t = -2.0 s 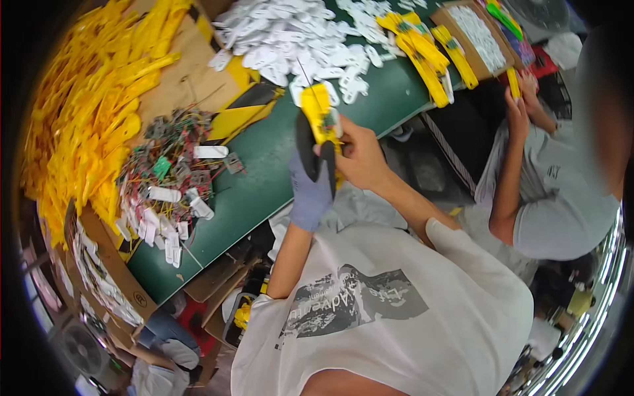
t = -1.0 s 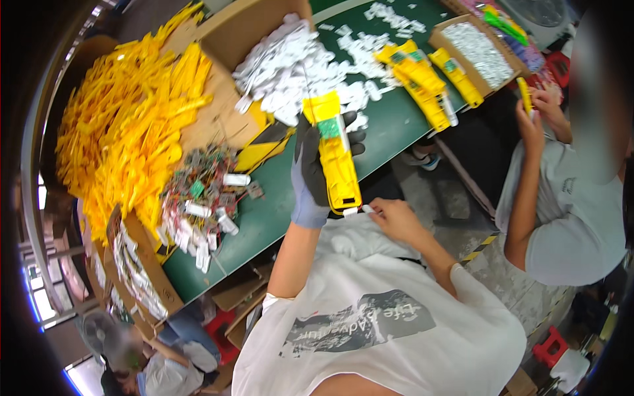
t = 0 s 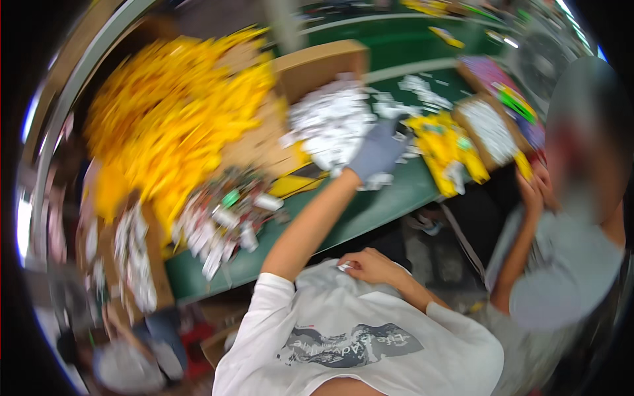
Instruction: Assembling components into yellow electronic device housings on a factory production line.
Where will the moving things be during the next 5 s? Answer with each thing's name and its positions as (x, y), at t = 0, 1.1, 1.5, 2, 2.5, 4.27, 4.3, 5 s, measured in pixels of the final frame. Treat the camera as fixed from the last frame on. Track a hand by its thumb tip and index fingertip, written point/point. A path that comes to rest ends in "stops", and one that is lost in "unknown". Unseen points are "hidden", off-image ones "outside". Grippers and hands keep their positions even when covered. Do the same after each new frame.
yellow plastic housing: hidden (161, 161) (168, 165) (140, 162) (294, 306) (284, 221) stops
green circuit board with wires: hidden (274, 201) (274, 201) (274, 201) (270, 167) (346, 205) (348, 204) (338, 208)
small gray component: (345, 266) (330, 251) (313, 216) hidden hidden hidden hidden hidden
left hand: (412, 136)/(404, 120) (150, 140)/(141, 133) (157, 137)/(152, 128) (108, 157)/(105, 147) (257, 278)/(271, 262) (324, 232)/(298, 203) (326, 232)/(304, 203) (307, 223)/(295, 204)
right hand: (348, 270)/(342, 265) (323, 261)/(328, 264) (305, 194)/(314, 207) (274, 202)/(284, 196) (276, 162)/(284, 155) (369, 192)/(366, 190) (357, 191)/(353, 182) (330, 216)/(334, 205)

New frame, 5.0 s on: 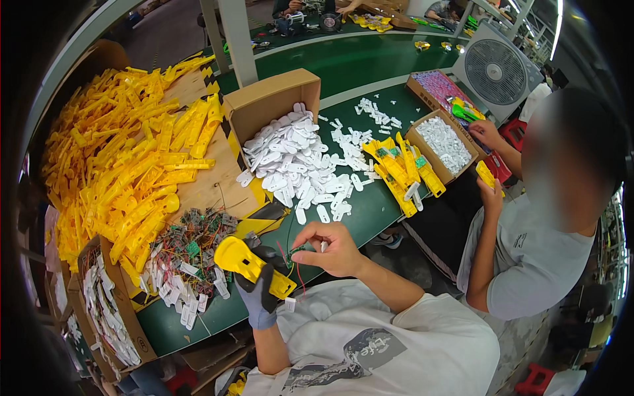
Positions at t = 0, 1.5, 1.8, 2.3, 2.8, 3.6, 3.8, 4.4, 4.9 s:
yellow plastic housing: (253, 267) (262, 260) (270, 259) (273, 260) (267, 257) (276, 258) (280, 256) (280, 256) (281, 251)
green circuit board with wires: (301, 252) (284, 292) (269, 261) (272, 258) (269, 252) (276, 255) (277, 253) (280, 252) (280, 247)
left hand: (272, 268)/(256, 251) (247, 265)/(251, 248) (258, 261)/(262, 249) (258, 264)/(265, 252) (285, 276)/(257, 256) (276, 271)/(261, 252) (264, 266)/(260, 255) (275, 258)/(274, 248) (268, 252)/(272, 242)
right hand: (294, 260)/(295, 249) (290, 292)/(288, 287) (278, 259)/(277, 254) (279, 255)/(279, 253) (273, 248)/(273, 246) (280, 251)/(280, 249) (283, 249)/(285, 248) (285, 248)/(287, 247) (286, 241)/(286, 239)

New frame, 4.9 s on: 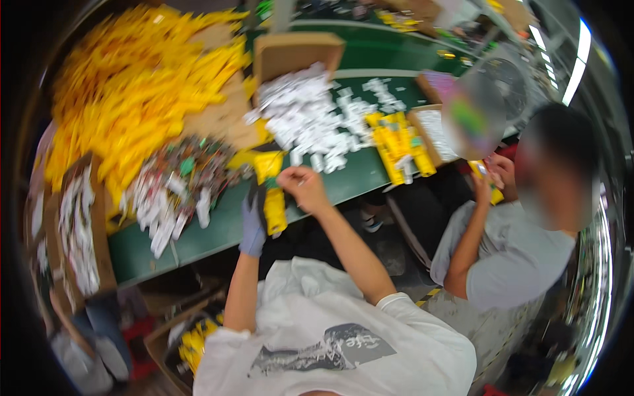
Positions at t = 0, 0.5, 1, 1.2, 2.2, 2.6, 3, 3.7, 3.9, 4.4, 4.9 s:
green circuit board with wires: (272, 182) (276, 181) (277, 178) (276, 179) (263, 182) (265, 182) (264, 187) (256, 182) (257, 183) (263, 184) (266, 185)
white oblong plastic piece: hidden hidden hidden hidden hidden hidden (334, 163) (295, 184) (292, 190) (299, 195) (289, 184)
left hand: (259, 188)/(264, 181) (260, 184)/(273, 180) (271, 188)/(278, 180) (275, 194)/(280, 188) (266, 191)/(263, 175) (270, 190)/(269, 176) (276, 193)/(273, 185) (265, 186)/(263, 172) (264, 187)/(263, 172) (273, 187)/(271, 172) (278, 193)/(277, 175)
right hand: (279, 180)/(280, 178) (290, 179)/(290, 178) (292, 179)/(293, 178) (288, 180)/(291, 180) (283, 186)/(287, 190) (284, 189)/(287, 193) (330, 153)/(333, 162) (298, 184)/(295, 177) (296, 192)/(295, 188) (302, 178)/(302, 183) (286, 195)/(284, 182)

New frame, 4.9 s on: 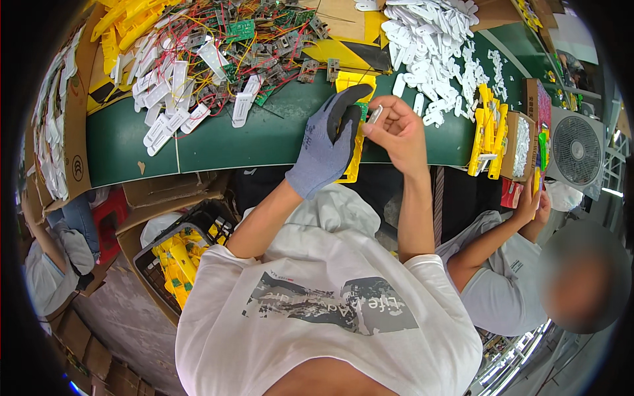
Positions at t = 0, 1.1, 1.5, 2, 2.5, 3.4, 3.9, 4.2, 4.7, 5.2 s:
yellow plastic housing: (354, 126) (356, 124) (358, 122) (379, 113) (415, 130) (503, 126) (516, 137) (516, 137) (516, 137) hidden
green circuit board with wires: (360, 112) (361, 116) (358, 121) (365, 94) (395, 106) (503, 113) (511, 118) (511, 118) (511, 118) hidden
white oblong plastic piece: (375, 115) (366, 118) (366, 107) (367, 92) (399, 104) hidden hidden hidden hidden hidden
yellow plastic housing: hidden hidden hidden hidden hidden hidden hidden hidden outside (352, 117)
left hand: (356, 119)/(365, 96) (350, 125)/(353, 109) (351, 126)/(350, 112) (375, 101)/(355, 64) (401, 111)/(378, 59) (368, 153)/(376, 138) (357, 168)/(372, 151) (161, 44)/(155, 24) outside (335, 149)/(374, 121)
right hand: (365, 127)/(369, 108) (362, 131)/(366, 106) (360, 138)/(361, 110) (353, 144)/(357, 120) (385, 157)/(408, 134) (490, 138)/(505, 142) (407, 109)/(422, 94) (337, 95)/(351, 70) (339, 107)/(346, 90) (393, 123)/(359, 92)

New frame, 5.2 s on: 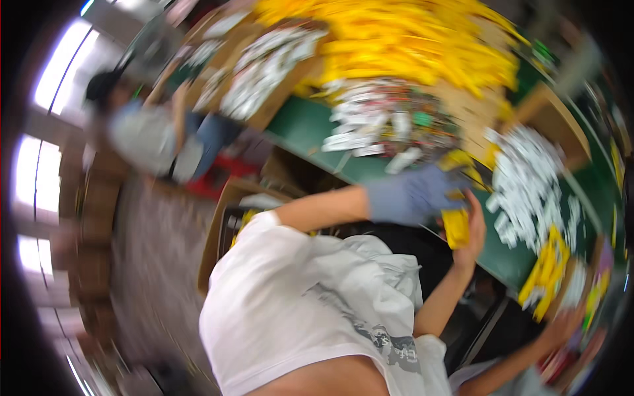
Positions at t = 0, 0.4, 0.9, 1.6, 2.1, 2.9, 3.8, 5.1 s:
yellow plastic housing: (456, 203) (415, 213) (440, 204) (345, 208) (295, 202) (313, 311) (265, 262) (404, 180)
black basket of yellow housings: (243, 226) (243, 226) (243, 226) (258, 273) (242, 310) (236, 322) (250, 318) (256, 290)
left hand: (437, 218)/(467, 207) (346, 226)/(341, 197) (276, 266)/(265, 247) (215, 305)/(199, 312) (250, 345)/(253, 347) (201, 324)/(197, 328) (260, 357)/(255, 365) (309, 196)/(310, 183)
right hand: (478, 217)/(466, 193) (435, 223)/(427, 211) (454, 222)/(452, 211) (346, 226)/(340, 214) (299, 211)/(303, 207) (324, 319)/(324, 312) (269, 268)/(273, 262) (407, 201)/(411, 184)

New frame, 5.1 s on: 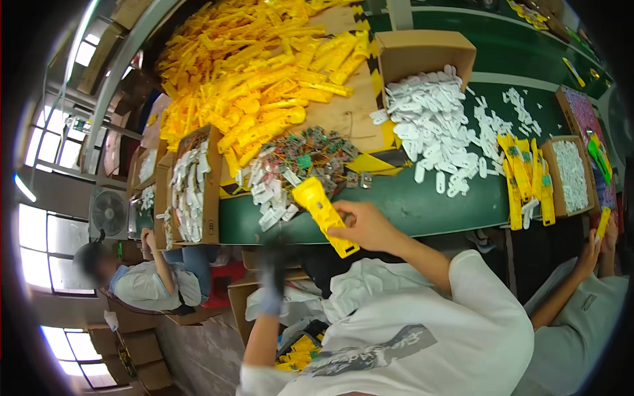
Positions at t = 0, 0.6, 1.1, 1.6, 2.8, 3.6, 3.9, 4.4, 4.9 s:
yellow plastic housing: (325, 216) (349, 200) (333, 206) (329, 211) (370, 235) (329, 207) (335, 208) (324, 228) (320, 225)
green circuit board with wires: hidden hidden (376, 183) (402, 133) (378, 188) (365, 219) (369, 223) (360, 227) (353, 234)
left hand: (273, 270)/(270, 260) (356, 204)/(354, 193) (341, 206)/(343, 195) (347, 211)/(341, 201) (385, 252)/(374, 228) (357, 221)/(342, 212) (356, 225)/(343, 212) (330, 237)/(340, 213) (352, 242)/(336, 227)
right hand: (337, 230)/(335, 213) (380, 167)/(379, 149) (375, 191)/(376, 171) (405, 139)/(403, 123) (385, 193)/(381, 178) (372, 226)/(365, 213) (376, 226)/(370, 216) (374, 226)/(368, 217) (361, 242)/(355, 233)

